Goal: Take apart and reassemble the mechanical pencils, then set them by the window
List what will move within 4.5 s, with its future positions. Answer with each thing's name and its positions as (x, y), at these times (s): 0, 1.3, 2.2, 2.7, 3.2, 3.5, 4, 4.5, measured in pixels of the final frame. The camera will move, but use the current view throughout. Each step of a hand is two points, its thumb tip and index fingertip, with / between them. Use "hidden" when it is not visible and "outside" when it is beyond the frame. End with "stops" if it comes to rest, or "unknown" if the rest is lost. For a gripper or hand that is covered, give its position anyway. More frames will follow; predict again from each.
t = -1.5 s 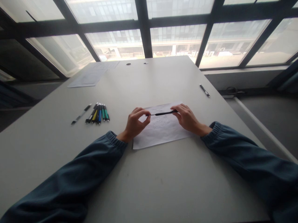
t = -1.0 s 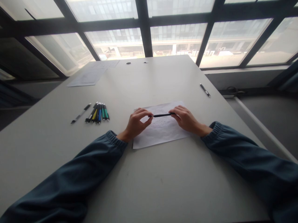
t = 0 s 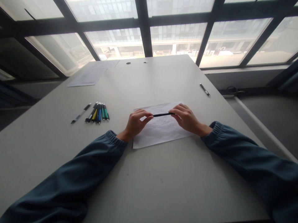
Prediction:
left hand: (154, 117)/(153, 116) (154, 118)/(153, 116) (154, 119)/(154, 116) (155, 119)/(152, 109) (152, 116)/(150, 118) (153, 117)/(152, 115) (150, 115)/(147, 123) (153, 117)/(152, 116)
right hand: (172, 115)/(168, 114) (172, 116)/(167, 116) (171, 118)/(167, 118) (171, 117)/(169, 120) stops

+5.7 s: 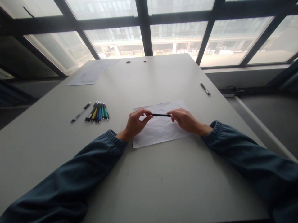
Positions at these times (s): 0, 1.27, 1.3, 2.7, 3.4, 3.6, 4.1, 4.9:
black mechanical pencil: (164, 115) (174, 111) (178, 111) (188, 105) (183, 110) (184, 109) (188, 107) (170, 116)
left hand: (153, 116)/(151, 114) (158, 125)/(158, 122) (157, 124)/(157, 122) (156, 124)/(160, 120) (157, 125)/(161, 120) (157, 125)/(161, 120) (154, 125)/(159, 122) (156, 121)/(157, 117)
right hand: (172, 116)/(168, 117) (181, 101)/(179, 104) (182, 100)/(180, 103) (178, 102)/(181, 105) (173, 110)/(175, 112) (173, 110)/(175, 112) (176, 104)/(178, 106) (170, 117)/(167, 116)

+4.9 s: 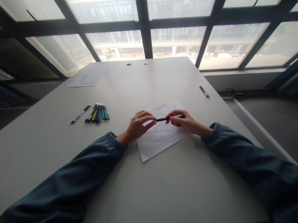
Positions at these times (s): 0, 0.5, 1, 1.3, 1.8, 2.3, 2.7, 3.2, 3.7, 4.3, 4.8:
black mechanical pencil: (169, 118) (168, 111) (165, 114) (164, 114) (161, 112) (160, 111) (160, 112) (198, 83) (209, 90) (207, 90) (206, 90)
left hand: (156, 123)/(157, 120) (153, 118)/(152, 113) (152, 119)/(153, 116) (152, 118)/(152, 116) (150, 116)/(149, 113) (149, 114)/(148, 112) (148, 113)/(147, 112) (147, 115)/(149, 111) (148, 116)/(150, 116) stops
right hand: (170, 119)/(167, 118) (180, 103)/(171, 109) (179, 104)/(167, 111) (177, 105)/(169, 111) (175, 108)/(173, 108) (173, 111)/(173, 110) (173, 112)/(172, 114) (208, 91)/(205, 92) (216, 96)/(215, 97) (212, 97)/(212, 98) (210, 97)/(210, 98)

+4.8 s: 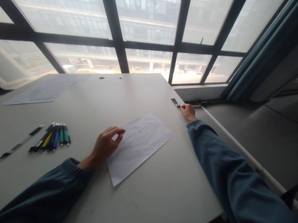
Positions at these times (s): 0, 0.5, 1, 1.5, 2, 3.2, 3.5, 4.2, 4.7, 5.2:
left hand: (122, 133)/(125, 133) (122, 133)/(125, 133) (123, 134)/(126, 133) (123, 134)/(126, 133) (123, 134)/(126, 134) (124, 134)/(126, 133) (123, 134)/(126, 133) (124, 134)/(127, 134) (124, 134)/(127, 133) (129, 137)/(130, 132)

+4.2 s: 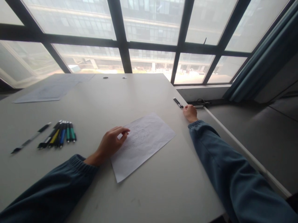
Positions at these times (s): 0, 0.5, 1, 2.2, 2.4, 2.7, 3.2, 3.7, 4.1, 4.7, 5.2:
black mechanical pencil: (51, 135) (51, 135) (51, 135) (51, 135) (51, 135) (51, 135) (46, 136) (104, 123) (129, 133) (137, 127) (139, 126)
left hand: (127, 133)/(130, 132) (127, 133)/(129, 132) (132, 136)/(133, 131) (86, 118)/(87, 117) (59, 121)/(58, 121) (58, 135)/(49, 135) (54, 134)/(44, 135) (107, 122)/(107, 122) (132, 136)/(130, 132) (125, 132)/(125, 128) (124, 131)/(125, 128)
right hand: (185, 108)/(184, 109) (183, 109)/(183, 110) (180, 105)/(180, 108) (150, 135)/(150, 138) (150, 135)/(150, 138) (150, 135)/(150, 137) (150, 135)/(150, 137) (148, 133)/(148, 136) (144, 135)/(143, 133) (150, 125)/(151, 123) (151, 124)/(153, 122)

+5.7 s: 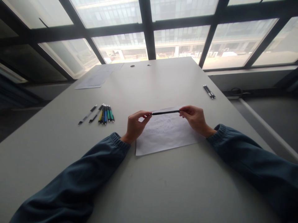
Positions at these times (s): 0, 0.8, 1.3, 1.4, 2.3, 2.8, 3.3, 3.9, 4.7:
left hand: (151, 116)/(152, 114) (152, 116)/(152, 115) (152, 116)/(152, 115) (152, 116)/(152, 115) (153, 116)/(152, 116) (153, 116)/(152, 116) (153, 115)/(152, 117) (153, 115)/(152, 118) (153, 115)/(153, 120)

